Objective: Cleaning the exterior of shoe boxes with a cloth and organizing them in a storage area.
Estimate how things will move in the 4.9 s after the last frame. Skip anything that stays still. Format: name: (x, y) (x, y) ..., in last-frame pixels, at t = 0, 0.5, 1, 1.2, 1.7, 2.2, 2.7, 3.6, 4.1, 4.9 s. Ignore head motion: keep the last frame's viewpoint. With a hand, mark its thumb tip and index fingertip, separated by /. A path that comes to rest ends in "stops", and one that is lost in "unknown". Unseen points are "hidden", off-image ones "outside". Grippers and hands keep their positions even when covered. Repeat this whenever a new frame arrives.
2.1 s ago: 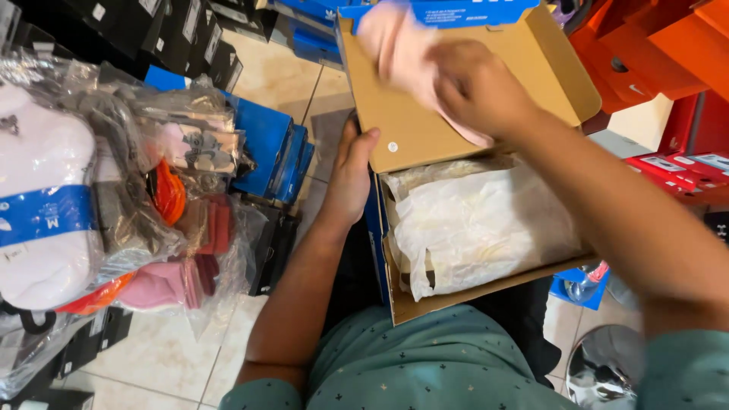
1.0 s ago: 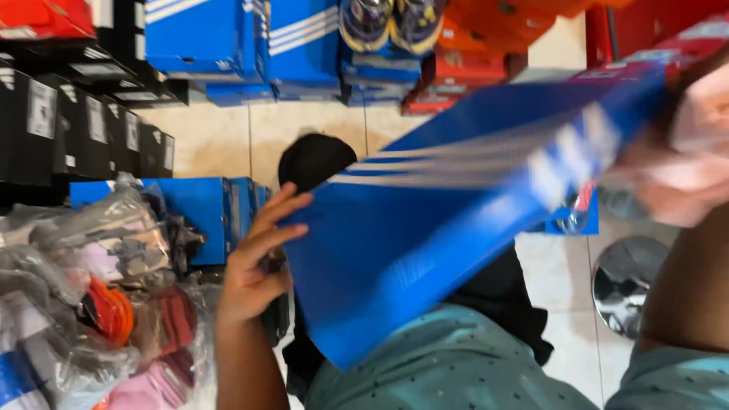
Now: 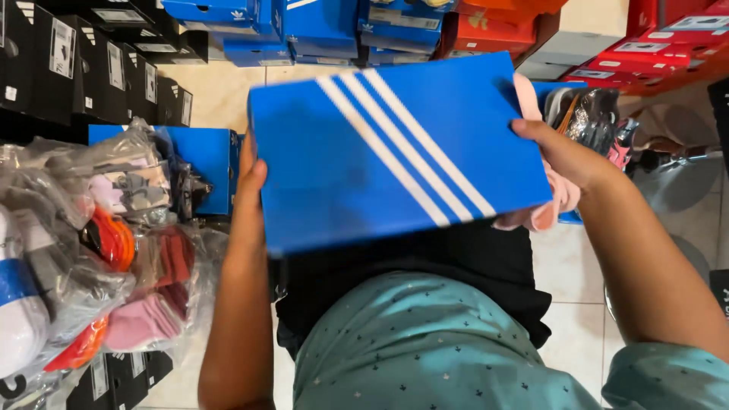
pink cloth: (547, 188) (545, 202) (552, 199) (542, 199) (536, 196) (543, 111) (499, 103) (445, 122) (444, 104) (440, 95)
blue shoe box with white stripes: (396, 154) (387, 176) (401, 135) (390, 131) (392, 142) (418, 37) (408, 66) (391, 106) (393, 117) (393, 117)
blue shoe box with white stripes: (322, 17) (322, 17) (322, 17) (322, 17) (322, 17) (322, 17) (322, 17) (322, 17) (322, 17) (320, 0)
left hand: (264, 168)/(262, 130) (275, 247)/(269, 189) (306, 228)/(271, 159) (296, 213)/(265, 172) (266, 200)/(269, 162) (313, 64)/(316, 27) (349, 32)/(331, 69) (364, 111)/(348, 109) (323, 12)/(324, 26) (312, 21)/(294, 39)
right hand: (521, 127)/(512, 141) (526, 193)/(509, 176) (532, 143)/(531, 139) (529, 144)/(532, 141) (517, 160)/(507, 155) (524, 88)/(521, 83) (474, 90)/(477, 108) (432, 110)/(440, 121) (440, 110)/(445, 97) (442, 104)/(452, 91)

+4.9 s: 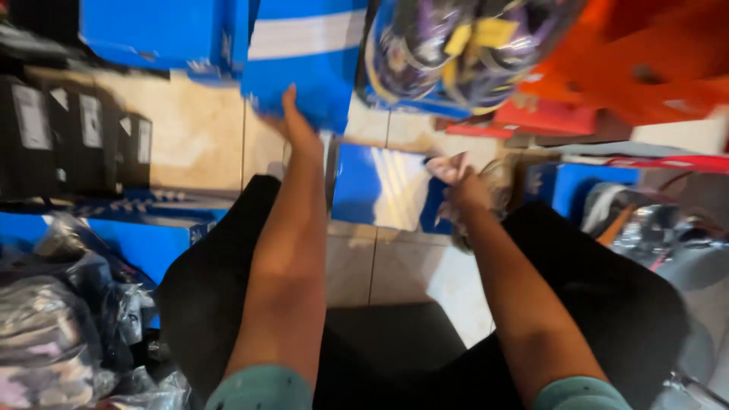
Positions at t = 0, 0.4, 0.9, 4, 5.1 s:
pink cloth: (450, 177) (422, 187) (538, 342) outside (377, 278)
blue shoe box with white stripes: (305, 57) (305, 126) (261, 254) (258, 343) outside
left hand: (292, 87)/(269, 98) (297, 142)/(236, 165) (200, 304)/(96, 289) outside/(137, 387) outside
right hand: (451, 190)/(465, 173) (429, 196)/(436, 184) (447, 362)/(486, 324) outside (265, 266)/(317, 230)

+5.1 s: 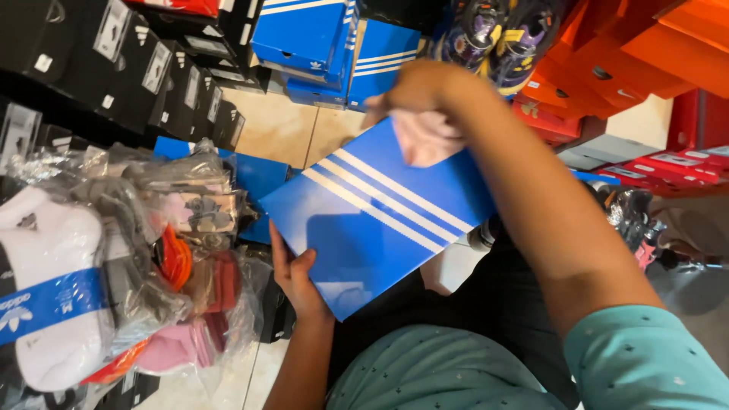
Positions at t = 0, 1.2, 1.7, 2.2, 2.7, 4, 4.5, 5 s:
pink cloth: (424, 134) (308, 252) (309, 271) (304, 254) (235, 243) (233, 248) (448, 375) (498, 352)
blue shoe box with white stripes: (376, 211) (346, 131) (367, 190) (397, 176) (388, 181) (384, 241) (370, 261) (359, 262)
left hand: (308, 260)/(276, 218) (343, 261)/(336, 273) (240, 251)/(248, 227) (367, 325)/(365, 290) (282, 244)/(277, 242) (193, 251)/(205, 251) (327, 369)/(326, 357) outside/(525, 380)
right hand: (367, 115)/(390, 112) (367, 276)/(349, 262) (432, 143)/(435, 89) (487, 151)/(471, 146) (478, 163)/(466, 159) (541, 367)/(547, 369) (517, 366)/(531, 374) (541, 250)/(501, 233)

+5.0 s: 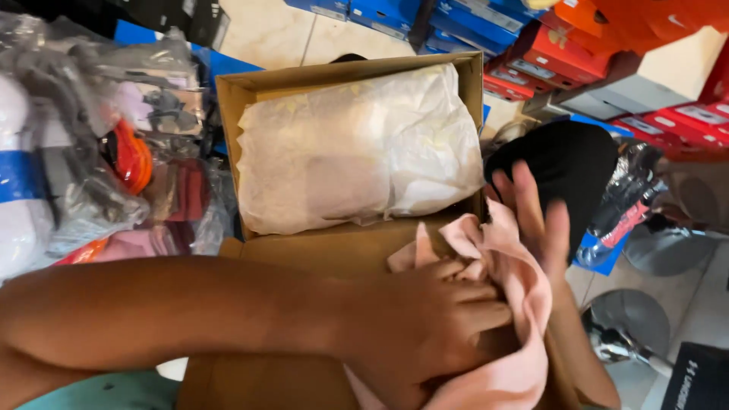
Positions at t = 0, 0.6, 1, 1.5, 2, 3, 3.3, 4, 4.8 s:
pink cloth: (496, 296) (350, 318) (158, 167) (197, 218) (288, 140) (382, 81) (392, 62) (430, 74) (452, 135)
blue shoe box with white stripes: (355, 194) (359, 194) (367, 207) (337, 163) (439, 148) (446, 106) (438, 106) (456, 85) (456, 85)
left hand: (450, 377)/(521, 325) (288, 391)/(313, 402) (102, 154)/(108, 183) (143, 174)/(180, 153) (280, 122)/(239, 85) (376, 94)/(372, 80) (388, 80)/(388, 66) (419, 30)/(412, 35) (390, 16)/(382, 30)
right hand: (556, 203)/(514, 182) (455, 230)/(458, 223) (488, 236)/(489, 229) (456, 161)/(464, 123) (538, 150)/(516, 149) (487, 117)/(483, 117) (479, 113)/(475, 112) (446, 68)/(446, 51) (467, 114)/(464, 110)

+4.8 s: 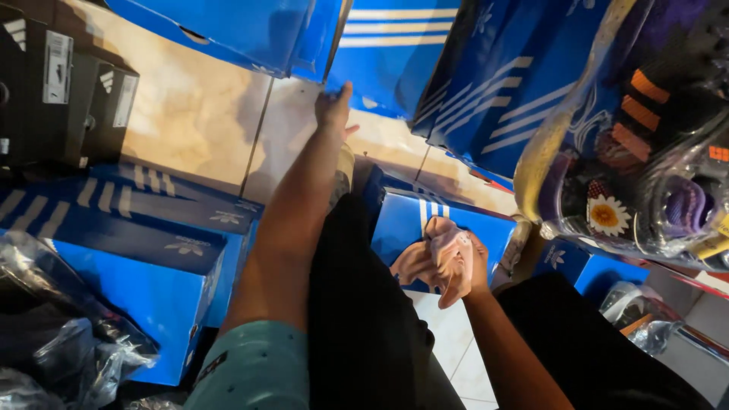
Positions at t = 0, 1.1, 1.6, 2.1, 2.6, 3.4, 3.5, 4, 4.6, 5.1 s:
pink cloth: (439, 260) (438, 271) (442, 272) (444, 278) (444, 280) (329, 315) outside outside outside outside
blue shoe box with white stripes: (393, 48) (399, 100) (409, 100) (413, 105) (422, 111) (296, 111) (180, 195) outside outside outside
left hand: (349, 83)/(339, 91) (361, 128)/(351, 138) (369, 115)/(361, 131) (366, 104)/(345, 123) (381, 142)/(370, 107) (207, 263)/(149, 154) (103, 383)/(20, 247) outside outside outside
right hand: (458, 233)/(453, 222) (461, 238)/(456, 227) (464, 238)/(459, 227) (469, 242)/(465, 232) (475, 244)/(471, 232) (337, 321)/(373, 297) outside outside outside outside

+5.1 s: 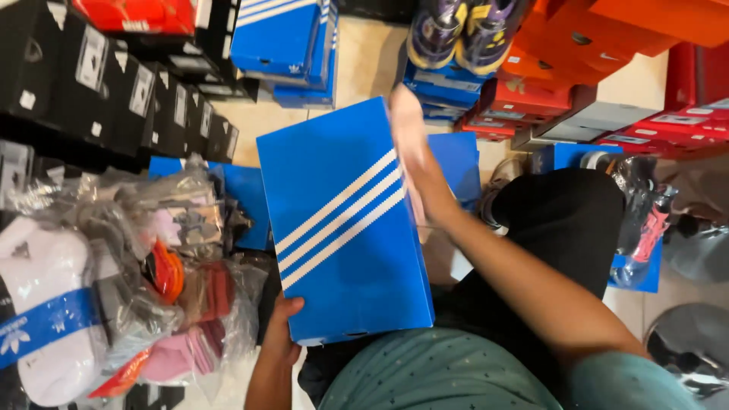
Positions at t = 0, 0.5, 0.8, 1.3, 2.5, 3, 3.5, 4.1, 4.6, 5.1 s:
pink cloth: (408, 142) (413, 217) (413, 110) (373, 116) (337, 206) (306, 212) (352, 312) (349, 270) (371, 187) (361, 210)
blue shoe box with white stripes: (344, 222) (327, 201) (360, 221) (388, 245) (386, 237) (393, 235) (385, 219) (390, 187) (381, 192) (386, 198)
left hand: (297, 302)/(305, 274) (289, 286)/(300, 263) (308, 302)/(318, 263) (322, 314)/(326, 260) (375, 246)/(391, 222) (319, 247)/(321, 228) (381, 335)/(379, 342) (353, 304)/(366, 274) (394, 228)/(414, 196) (370, 264)/(339, 204)
right hand: (408, 149)/(401, 120) (422, 237)/(415, 221) (420, 109)/(410, 113) (338, 119)/(324, 126) (436, 228)/(434, 187) (444, 213)/(434, 218) (426, 198)/(425, 204) (434, 187)/(429, 176) (431, 218)/(424, 203) (434, 206)/(469, 163)

